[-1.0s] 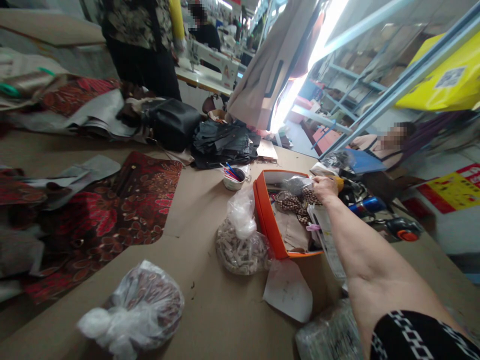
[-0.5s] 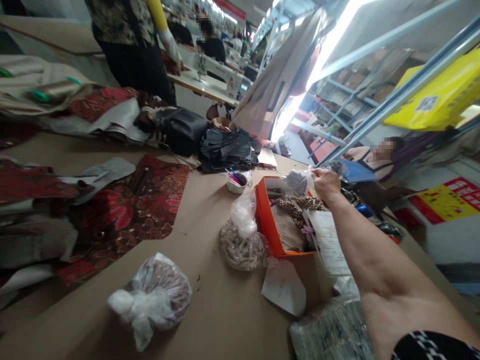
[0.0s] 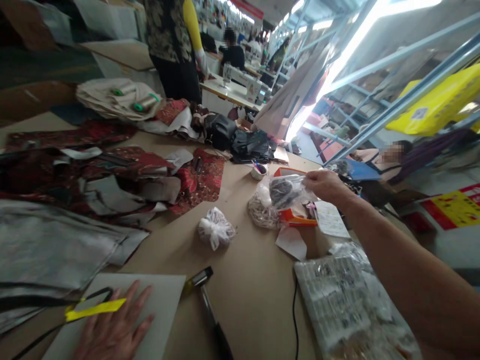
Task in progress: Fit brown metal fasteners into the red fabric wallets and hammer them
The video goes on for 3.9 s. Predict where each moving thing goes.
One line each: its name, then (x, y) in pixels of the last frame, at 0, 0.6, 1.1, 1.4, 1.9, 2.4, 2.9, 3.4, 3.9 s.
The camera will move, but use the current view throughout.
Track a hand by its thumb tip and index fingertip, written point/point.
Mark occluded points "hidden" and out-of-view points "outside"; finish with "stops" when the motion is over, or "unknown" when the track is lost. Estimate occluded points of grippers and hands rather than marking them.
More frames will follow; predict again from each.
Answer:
small clear plastic bag: (287, 191) (215, 339) outside outside outside outside outside outside outside
left hand: (144, 316)/(148, 290) outside/(181, 327) outside outside unknown
right hand: (304, 182)/(305, 189) (228, 327)/(233, 331) outside outside unknown

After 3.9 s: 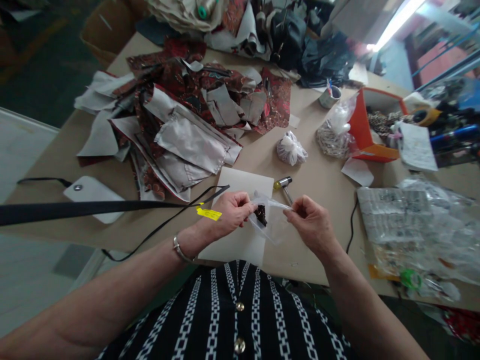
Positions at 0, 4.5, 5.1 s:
small clear plastic bag: (267, 216) hidden (259, 149)
black-handled hammer with yellow tip: (287, 191) (318, 198) (324, 198)
right hand: (285, 212)/(294, 217) (324, 211)/(321, 206) (281, 161)/(283, 152)

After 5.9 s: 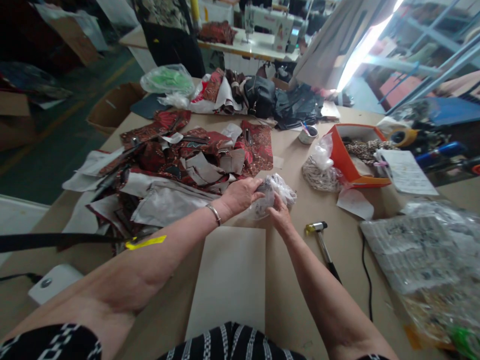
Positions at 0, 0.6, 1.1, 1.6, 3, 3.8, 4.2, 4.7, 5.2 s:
small clear plastic bag: (259, 200) (262, 201) (262, 200) (264, 199) (400, 217) hidden hidden hidden hidden
bunch of brown metal fasteners: hidden (260, 198) (258, 208) (261, 219) stops
knotted plastic bag of reddish-brown parts: (281, 190) (281, 190) (281, 190) (281, 190) (281, 190) (296, 185) (302, 196) (298, 204) (298, 204)
red patterned fabric wallet with gray lining: (169, 202) (169, 202) (169, 202) (169, 202) (169, 202) (169, 202) (169, 202) (158, 216) (133, 226)
left hand: (263, 195)/(262, 185) (251, 199)/(252, 193) (247, 191)/(247, 196) (249, 186)/(250, 189) (191, 240)/(189, 230) (234, 245)/(233, 229) (237, 251)/(232, 232) (99, 254)/(106, 247) (77, 287)/(94, 271)
right hand: (268, 203)/(268, 192) (279, 188)/(274, 189) (288, 188)/(282, 189) (295, 185)/(287, 185) (374, 215)/(377, 207) (299, 185)/(299, 179) (298, 189)/(305, 174) (187, 213)/(189, 198) (163, 220)/(168, 216)

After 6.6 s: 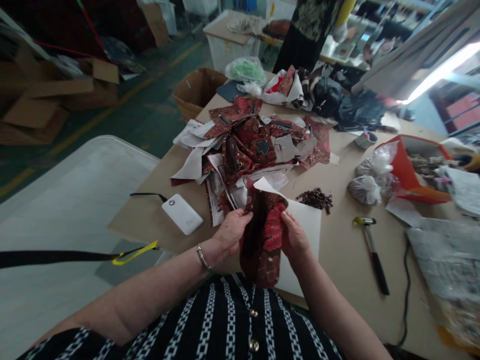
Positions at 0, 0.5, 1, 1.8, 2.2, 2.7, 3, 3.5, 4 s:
red patterned fabric wallet with gray lining: (263, 236) (249, 230) (283, 263) (285, 249) (283, 247) (282, 246) (282, 246) (278, 244) (286, 225)
red patterned fabric wallet with gray lining: (237, 160) (237, 160) (237, 160) (237, 160) (237, 160) (237, 158) (236, 157) (237, 146) (258, 197)
left hand: (258, 212)/(260, 213) (266, 216)/(269, 218) unknown
right hand: (282, 214)/(279, 215) (279, 213)/(267, 209) (306, 261)/(304, 267) (303, 224)/(300, 223) (290, 224)/(286, 221) (274, 219)/(270, 222) (272, 222)/(268, 225) (279, 210)/(275, 213) (296, 206)/(288, 201)

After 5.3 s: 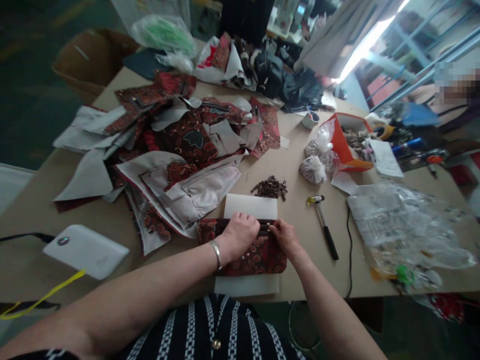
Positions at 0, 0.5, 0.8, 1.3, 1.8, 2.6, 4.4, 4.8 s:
red patterned fabric wallet with gray lining: (244, 250) (241, 251) (238, 251) (234, 253) (237, 227) stops
red patterned fabric wallet with gray lining: (204, 185) (204, 185) (195, 184) (225, 186) (281, 244) (243, 267) (234, 244) (234, 259)
red patterned fabric wallet with gray lining: (156, 180) (156, 180) (156, 180) (156, 180) (156, 180) (156, 180) (160, 186) (178, 166)
right hand: (270, 224)/(272, 228) (183, 203)/(176, 204) (190, 183)/(185, 186) (228, 195)/(236, 189) unknown

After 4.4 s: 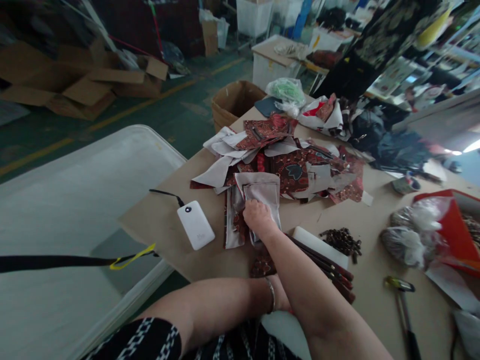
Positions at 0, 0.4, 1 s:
red patterned fabric wallet with gray lining: (300, 282) (319, 305) (331, 272)
red patterned fabric wallet with gray lining: (260, 198) (295, 193) (335, 300)
left hand: (312, 291)/(312, 284) (309, 300)/(313, 301) (325, 307)/(326, 311)
right hand: (246, 208)/(246, 208) (306, 192)/(295, 193) (361, 327)/(350, 297)

